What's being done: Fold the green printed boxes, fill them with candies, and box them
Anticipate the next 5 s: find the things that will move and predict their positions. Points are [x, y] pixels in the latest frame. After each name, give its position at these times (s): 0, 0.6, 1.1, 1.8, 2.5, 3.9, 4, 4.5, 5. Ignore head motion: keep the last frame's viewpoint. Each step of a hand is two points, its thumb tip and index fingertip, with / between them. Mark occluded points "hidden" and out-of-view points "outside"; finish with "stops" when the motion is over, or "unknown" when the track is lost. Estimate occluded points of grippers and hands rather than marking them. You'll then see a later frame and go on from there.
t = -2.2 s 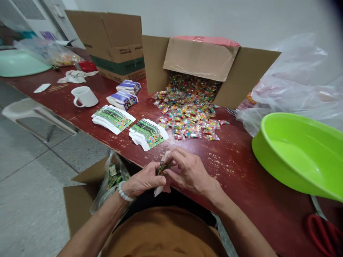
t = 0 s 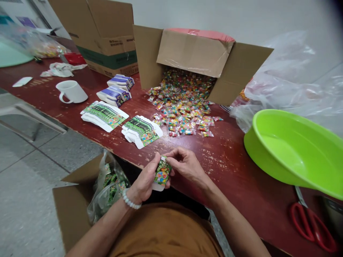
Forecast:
green printed candy box: [162, 173] [163, 173] [152, 168] [162, 165] [171, 175] [165, 174] [165, 175] [166, 171] [161, 173]
small clear packet of colorful candies: hidden [207, 133] [206, 133] [174, 154] [173, 161] hidden hidden hidden hidden
left hand: [162, 152]/[173, 162] [167, 153]/[172, 154] [157, 165]/[156, 155] [164, 168]/[162, 159] [178, 177]/[178, 167] [167, 157]/[170, 164] [166, 155]/[173, 165] [164, 152]/[175, 153] [165, 155]/[170, 155]
right hand: [166, 158]/[167, 159] [167, 161]/[166, 163] [205, 134]/[209, 135] [181, 151]/[180, 153] [181, 156]/[177, 159] [172, 161]/[171, 163] [173, 163]/[168, 163] [169, 161]/[170, 161] [164, 168]/[165, 165]

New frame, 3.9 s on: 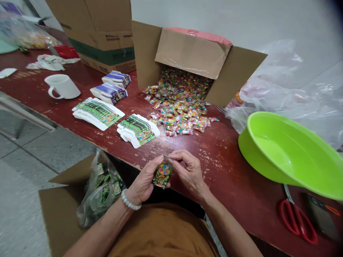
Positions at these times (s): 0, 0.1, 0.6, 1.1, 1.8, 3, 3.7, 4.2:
green printed candy box: [162, 174] [162, 175] [164, 171] [159, 173] [122, 173] hidden hidden hidden
green printed candy box: [139, 129] [139, 129] [139, 129] [139, 129] [139, 129] [141, 130] [146, 142] [149, 167]
left hand: [165, 157]/[168, 164] [164, 154]/[171, 165] [162, 152]/[173, 152] [163, 155]/[167, 155] [116, 158]/[125, 155] [141, 144]/[137, 134] [142, 147]/[137, 149] [145, 180]/[163, 169]
right hand: [170, 161]/[169, 162] [171, 163]/[167, 163] [167, 160]/[168, 161] [162, 168]/[163, 165] [140, 190]/[144, 157] [160, 133]/[160, 132] [159, 135]/[159, 136] [157, 144]/[155, 144]

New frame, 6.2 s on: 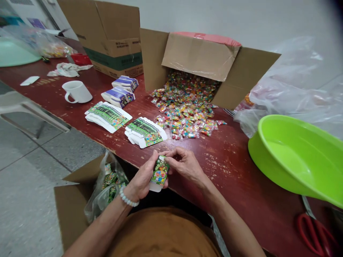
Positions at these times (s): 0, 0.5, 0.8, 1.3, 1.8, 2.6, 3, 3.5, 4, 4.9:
green printed candy box: [160, 172] [159, 172] [159, 160] [149, 175] [162, 176] [164, 171] [165, 168] [166, 168] [165, 174] [160, 174]
small clear packet of colorful candies: hidden [177, 136] [176, 135] [174, 143] [172, 154] [168, 159] [170, 163] [171, 163] hidden hidden
left hand: [159, 151]/[171, 153] [160, 151]/[172, 157] [164, 154]/[162, 147] [150, 173]/[149, 168] [165, 182]/[165, 169] [170, 176]/[172, 163] [170, 177]/[171, 166] [170, 176]/[172, 165] [171, 159]/[173, 159] [164, 155]/[169, 152]
right hand: [165, 158]/[166, 161] [164, 161]/[162, 164] [173, 141]/[170, 141] [182, 146]/[180, 141] [174, 154]/[175, 151] [177, 162]/[171, 160] [172, 157]/[174, 159] [174, 160]/[174, 163] [170, 163]/[169, 159] [158, 190]/[162, 163]

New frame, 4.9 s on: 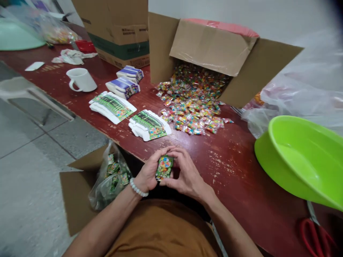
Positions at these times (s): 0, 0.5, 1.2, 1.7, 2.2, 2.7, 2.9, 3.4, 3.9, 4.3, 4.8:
green printed candy box: [165, 167] [130, 164] hidden hidden hidden hidden hidden hidden hidden hidden hidden
green printed candy box: hidden hidden hidden hidden hidden hidden hidden [165, 163] [165, 160] [162, 161] [172, 160]
green printed candy box: [151, 124] [151, 124] [151, 124] [155, 130] [165, 170] [170, 167] [171, 167] [172, 166] [171, 171] [187, 170] [189, 168]
left hand: [169, 149]/[175, 145] [130, 153]/[133, 150] [154, 139]/[150, 129] [156, 139]/[151, 138] [166, 176]/[178, 175] [169, 185]/[181, 176] [168, 183]/[182, 174] [173, 181]/[186, 167] [165, 167]/[179, 164] [170, 169]/[175, 163] [184, 166]/[184, 162]
right hand: [161, 182]/[167, 156] [153, 186]/[160, 154] [166, 168]/[162, 160] [172, 152]/[176, 142] [165, 163]/[168, 141] [171, 162]/[176, 138] [174, 163]/[177, 139] [172, 163]/[176, 149] [180, 162]/[184, 163] [191, 158]/[195, 161] [178, 154]/[170, 151]

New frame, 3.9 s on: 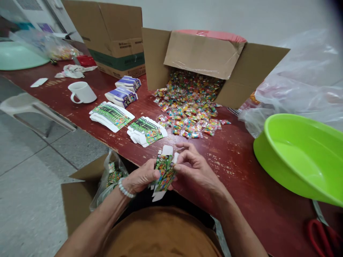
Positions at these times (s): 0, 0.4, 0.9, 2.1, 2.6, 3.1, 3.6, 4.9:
green printed candy box: [160, 167] [157, 168] [167, 166] [165, 177] [165, 173] [164, 175] [163, 173] [154, 173]
green printed candy box: [166, 178] [183, 176] [180, 170] stops
left hand: [159, 174]/[175, 170] [164, 176]/[171, 169] [179, 172]/[180, 168] [166, 157]/[174, 159] [164, 153]/[178, 161] [165, 154]/[177, 156] [164, 151]/[176, 157] [165, 178]/[165, 167]
right hand: [175, 168]/[179, 169] [187, 163]/[191, 166] [173, 160]/[166, 158] [173, 162]/[170, 162] [169, 157]/[169, 159] [170, 161]/[171, 164] [169, 164]/[163, 161] [158, 159]/[159, 158]

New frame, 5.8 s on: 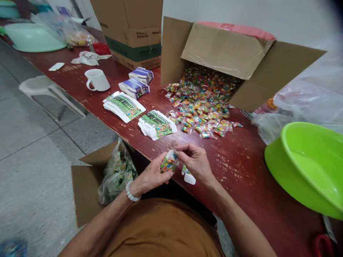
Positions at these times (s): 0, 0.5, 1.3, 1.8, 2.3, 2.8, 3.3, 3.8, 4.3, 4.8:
green printed candy box: [168, 164] [167, 169] [169, 170] [168, 173] [165, 170] [138, 163] hidden hidden hidden hidden
green printed candy box: [189, 171] [189, 171] [189, 171] [189, 171] [189, 171] [189, 171] [190, 166] [182, 178] [176, 186] [173, 178]
left hand: [175, 173]/[176, 161] [169, 153]/[175, 159] [172, 157]/[174, 154] [164, 149]/[178, 150] [170, 153]/[176, 151] [139, 147]/[143, 146] [171, 161]/[173, 155] [192, 178]/[196, 180] [188, 190]/[189, 188] [180, 178]/[185, 179]
right hand: [175, 153]/[174, 153] [174, 158]/[174, 150] [176, 158]/[174, 153] [173, 161]/[174, 164] [162, 182]/[167, 159] [163, 175]/[170, 147] [185, 166]/[192, 155] [189, 164]/[192, 167] [184, 183]/[187, 179] [183, 172]/[183, 170]

